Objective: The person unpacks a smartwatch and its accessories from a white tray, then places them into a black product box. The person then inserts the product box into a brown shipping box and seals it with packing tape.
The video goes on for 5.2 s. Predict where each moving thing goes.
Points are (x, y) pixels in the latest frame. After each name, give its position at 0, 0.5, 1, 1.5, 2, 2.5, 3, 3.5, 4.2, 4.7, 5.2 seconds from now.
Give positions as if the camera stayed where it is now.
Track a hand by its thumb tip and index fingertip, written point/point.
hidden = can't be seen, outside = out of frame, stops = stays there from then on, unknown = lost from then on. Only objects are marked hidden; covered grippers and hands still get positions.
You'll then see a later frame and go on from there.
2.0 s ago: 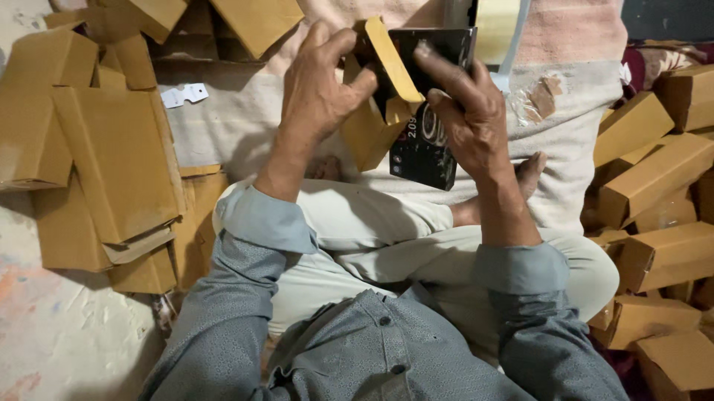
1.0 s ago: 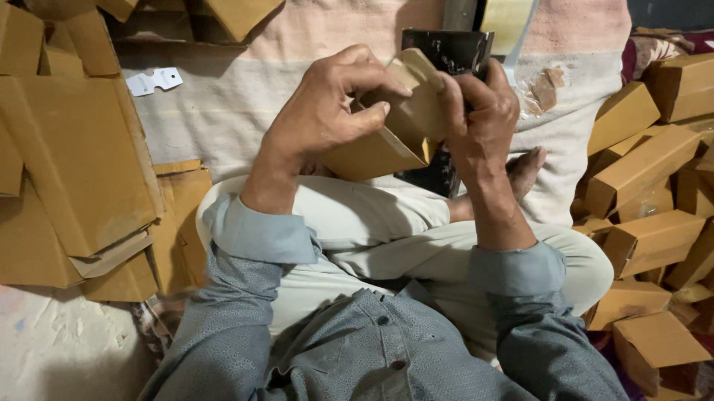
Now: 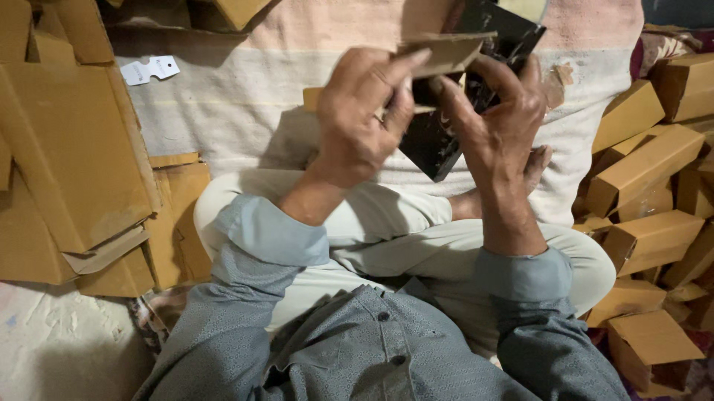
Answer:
black smartwatch product box: (471, 87) (476, 84) (580, 37) (580, 31) (602, 32) (455, 39) (378, 59) hidden hidden hidden hidden
brown cardboard shipping box: (407, 89) (384, 59) (385, 70) (373, 72) (376, 71) (365, 75) (376, 71) (393, 106) (385, 119) (391, 125) (394, 130)
left hand: (409, 72)/(420, 45) (351, 33)/(354, 4) (376, 52)/(392, 27) (362, 23)/(380, 5) (364, 26)/(384, 7) (359, 16)/(372, 20) (349, 4)/outside (402, 35)/(375, 35) (393, 24)/(388, 32) (402, 42)/(405, 49) (414, 93)/(421, 59)
right hand: (437, 78)/(469, 55) (499, 59)/(496, 53) (631, 94)/(690, 91) (621, 74)/outside (662, 114)/outside (464, 69)/(538, 32) (402, 88)/(473, 36) (447, 71)/(445, 42) (445, 72)/(458, 41) (458, 65)/(440, 56) (439, 73)/(436, 68)

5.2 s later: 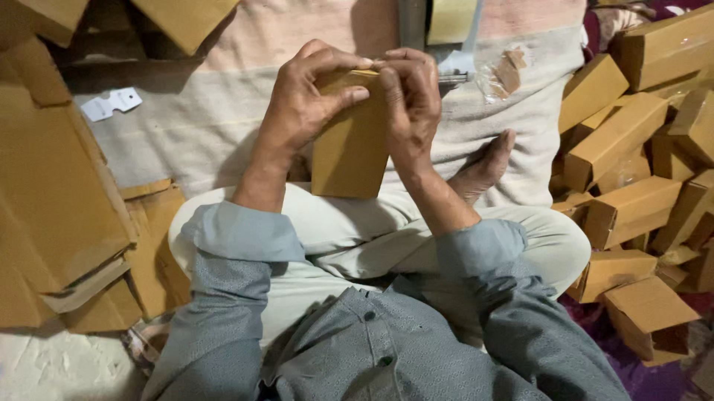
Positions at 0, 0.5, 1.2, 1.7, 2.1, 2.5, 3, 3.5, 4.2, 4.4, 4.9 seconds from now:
brown cardboard shipping box: (351, 136) (354, 126) (357, 131) (360, 133) (360, 132) (360, 131) (343, 60) (300, 80) (315, 75) (321, 88) (331, 82)
strip of clear packing tape: hidden (462, 45) (453, 44) (449, 78) (442, 87) (419, 125) (371, 90) (322, 109) (320, 72) (327, 77) (330, 79)
left hand: (365, 98)/(366, 65) (391, 94)/(392, 71) (389, 88)/(394, 65) (387, 86)/(391, 67) (388, 86)/(390, 62) (386, 84)/(389, 58) (348, 83)/(317, 27) (313, 101)/(281, 49) (307, 101)/(287, 45) (295, 121)/(280, 52) (338, 47)/(328, 52)
right hand: (384, 76)/(382, 71) (465, 63)/(472, 67) (448, 48)/(446, 60) (451, 92)/(443, 107) (451, 98)/(438, 112) (421, 117)/(421, 131) (391, 109)/(385, 100) (334, 103)/(382, 19) (320, 87)/(379, 23) (329, 84)/(386, 26) (330, 94)/(380, 26)

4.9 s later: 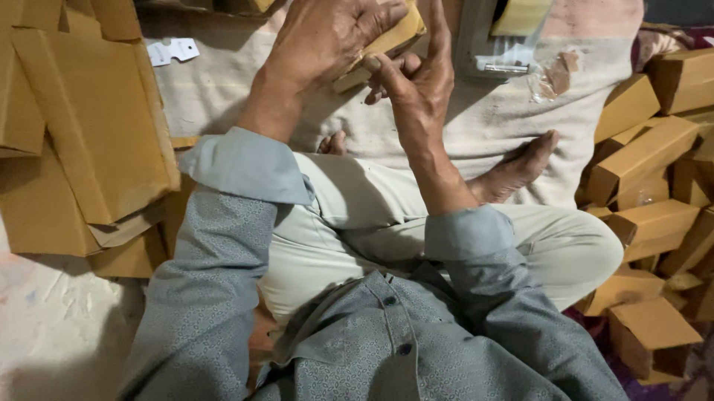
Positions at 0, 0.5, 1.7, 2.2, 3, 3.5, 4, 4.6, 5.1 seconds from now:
brown cardboard shipping box: (377, 50) (374, 50) (363, 32) (359, 41) (347, 43) (346, 50) (349, 46) (353, 43) (357, 79)
right hand: (375, 62)/(433, 2) (367, 83)/(391, 52) outside outside (348, 59)/outside (318, 76)/outside (333, 61)/outside (372, 89)/outside (356, 41)/(361, 16)

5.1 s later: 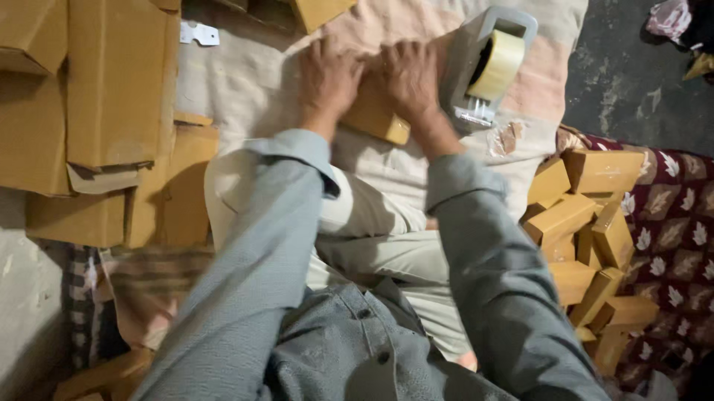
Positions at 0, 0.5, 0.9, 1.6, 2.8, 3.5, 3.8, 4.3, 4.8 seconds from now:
brown cardboard shipping box: (368, 100) (369, 86) (372, 57) (369, 67) (376, 61) (375, 65) (385, 65) (373, 59) (379, 61)
left hand: (364, 65)/(354, 50) (371, 62)/(328, 25) (375, 50)/(342, 9) (366, 38)/(337, 23) (367, 82)/(357, 34) (371, 36)/(354, 15) (376, 36)/(366, 11) (384, 41)/(349, 11) (382, 51)/(359, 12)
right hand: (376, 70)/(383, 52) (378, 87)/(411, 69) (394, 54)/(415, 35) (387, 48)/(409, 48) (393, 83)/(407, 46) (374, 48)/(395, 32) (400, 50)/(426, 30) (391, 46)/(409, 29) (389, 50)/(412, 34)

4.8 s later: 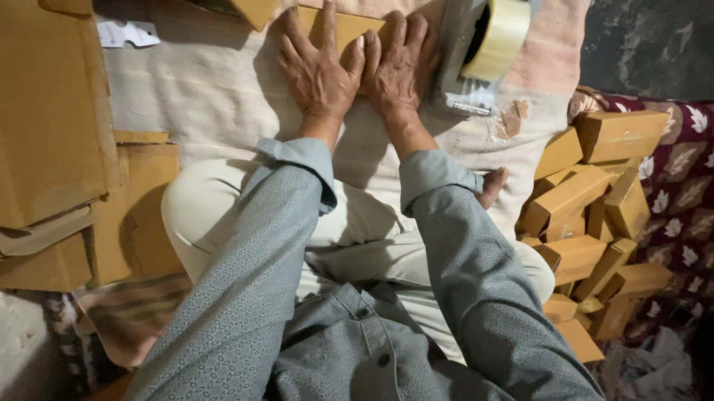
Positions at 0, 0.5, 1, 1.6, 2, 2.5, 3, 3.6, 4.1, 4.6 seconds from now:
brown cardboard shipping box: (357, 52) (358, 68) (361, 73) (364, 73) (364, 74) (364, 73) (355, 77) stops
left hand: (360, 40)/outside (365, 42)/(326, 18) (363, 53)/(327, 24) (364, 50)/(330, 21) (362, 50)/(325, 22) (357, 40)/(322, 18) (349, 52)/(343, 26) (359, 47)/(338, 27) (354, 50)/(346, 27) (356, 52)/(341, 34)
right hand: (369, 38)/(395, 15) (373, 46)/(398, 31) (370, 63)/(402, 32) (378, 52)/(401, 37) (371, 55)/(400, 39) (376, 49)/(401, 39) (356, 58)/(362, 32) (367, 50)/(381, 33) (364, 56)/(366, 35) (366, 50)/(375, 35)

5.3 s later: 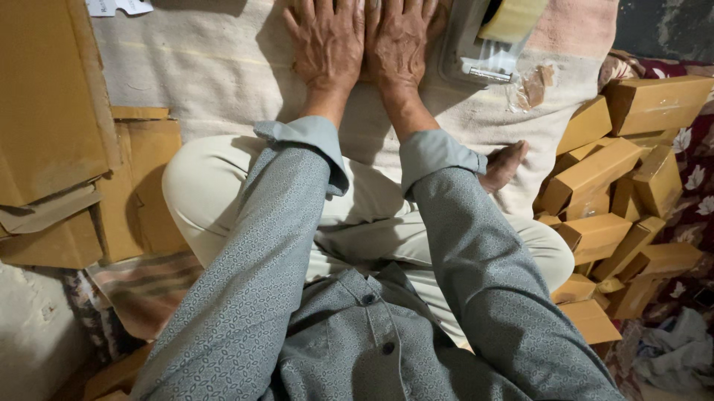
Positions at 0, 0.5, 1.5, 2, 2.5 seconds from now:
right hand: outside (378, 3)/outside (370, 11)/outside (370, 6)/outside (361, 68)/(390, 5)

